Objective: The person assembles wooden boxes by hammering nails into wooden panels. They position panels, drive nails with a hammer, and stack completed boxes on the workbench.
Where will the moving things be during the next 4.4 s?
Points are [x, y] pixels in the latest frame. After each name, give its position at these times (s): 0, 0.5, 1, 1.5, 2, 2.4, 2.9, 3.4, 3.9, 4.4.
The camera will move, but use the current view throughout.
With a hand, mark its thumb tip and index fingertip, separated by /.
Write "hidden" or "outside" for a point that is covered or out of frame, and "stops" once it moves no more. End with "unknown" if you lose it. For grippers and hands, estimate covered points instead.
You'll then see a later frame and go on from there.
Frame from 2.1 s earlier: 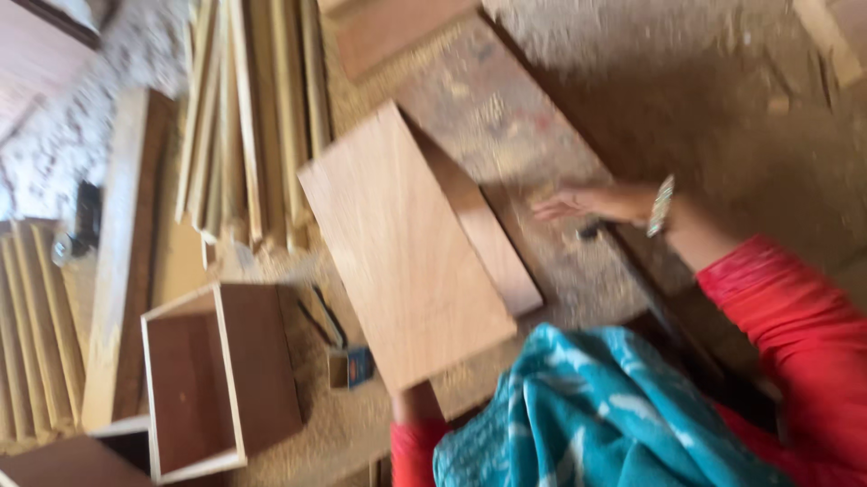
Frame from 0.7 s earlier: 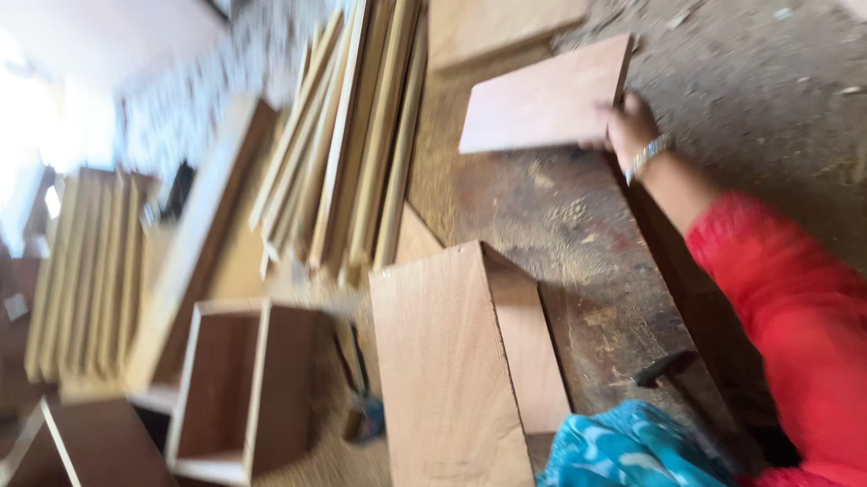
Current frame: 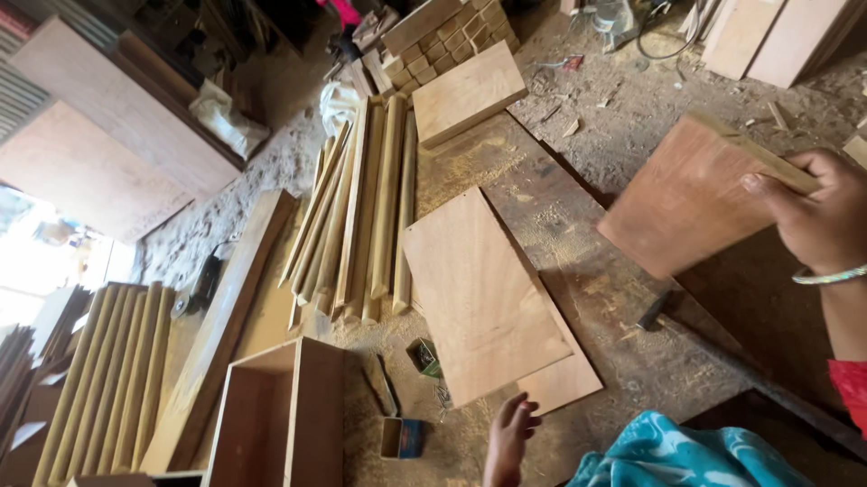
partly assembled plywood box: [485, 298] [527, 212] [536, 234] [561, 209] [557, 234] [555, 240] [552, 243] [556, 248] [547, 259] [549, 260]
small thick wooden panel: [698, 193] outside outside [664, 473] outside outside [642, 465] [621, 441] [638, 440] [643, 436]
left hand: [522, 404]/[524, 394] [559, 381]/[547, 343] [508, 428]/[535, 345] [554, 356]/[568, 349] [579, 414]/[581, 373] [559, 431]/[566, 394] [554, 418]/[558, 383] [540, 410]/[545, 364] [532, 397]/[532, 350] [531, 393]/[529, 353]
right hand: [749, 178]/[767, 187] [817, 357]/[830, 334] [761, 425]/[765, 400] [675, 389]/[673, 360] [637, 374]/[636, 348] [622, 399]/[617, 372] [621, 391]/[618, 366] [645, 370]/[620, 341] [675, 334]/[630, 296] [671, 335]/[624, 296]

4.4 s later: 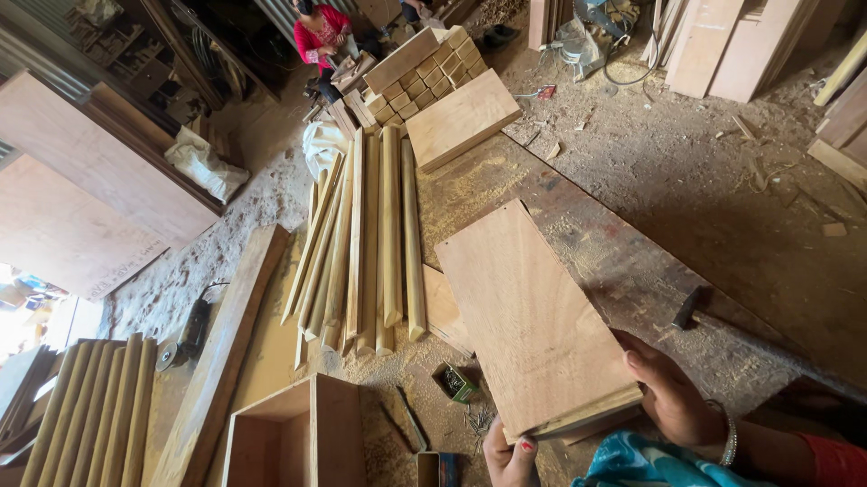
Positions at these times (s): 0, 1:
left hand: [526, 440]/[525, 405] [538, 430]/[544, 413]

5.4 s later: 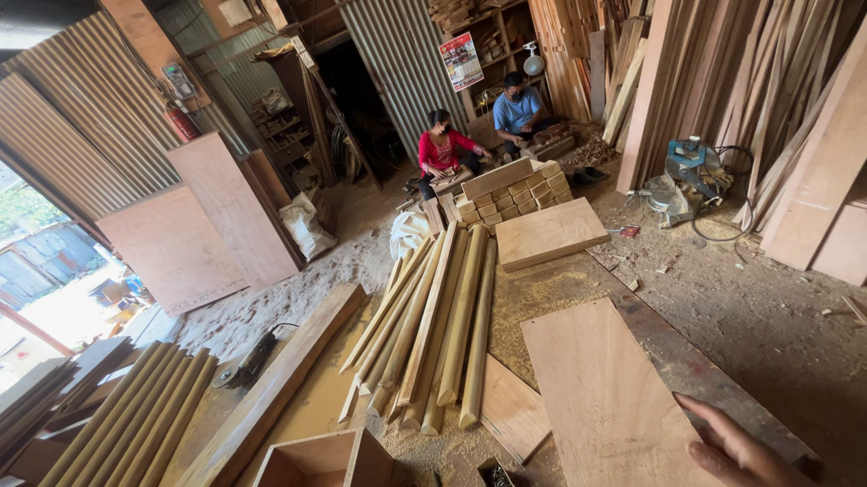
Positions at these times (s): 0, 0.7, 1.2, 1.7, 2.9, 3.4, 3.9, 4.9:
partly assembled plywood box: [607, 406] [607, 384] [597, 381] [595, 382] [603, 378] [642, 415] [612, 371] [592, 358]
left hand: [569, 472]/[579, 480] outside outside outside outside outside outside/[501, 477] outside/[688, 484]
right hand: [691, 432]/[684, 399] [706, 442]/[670, 425] [692, 442]/[656, 412] [686, 441]/[651, 413] [710, 477]/[687, 443] [737, 458]/[709, 439] [724, 447]/[700, 439] [698, 466]/[685, 437]

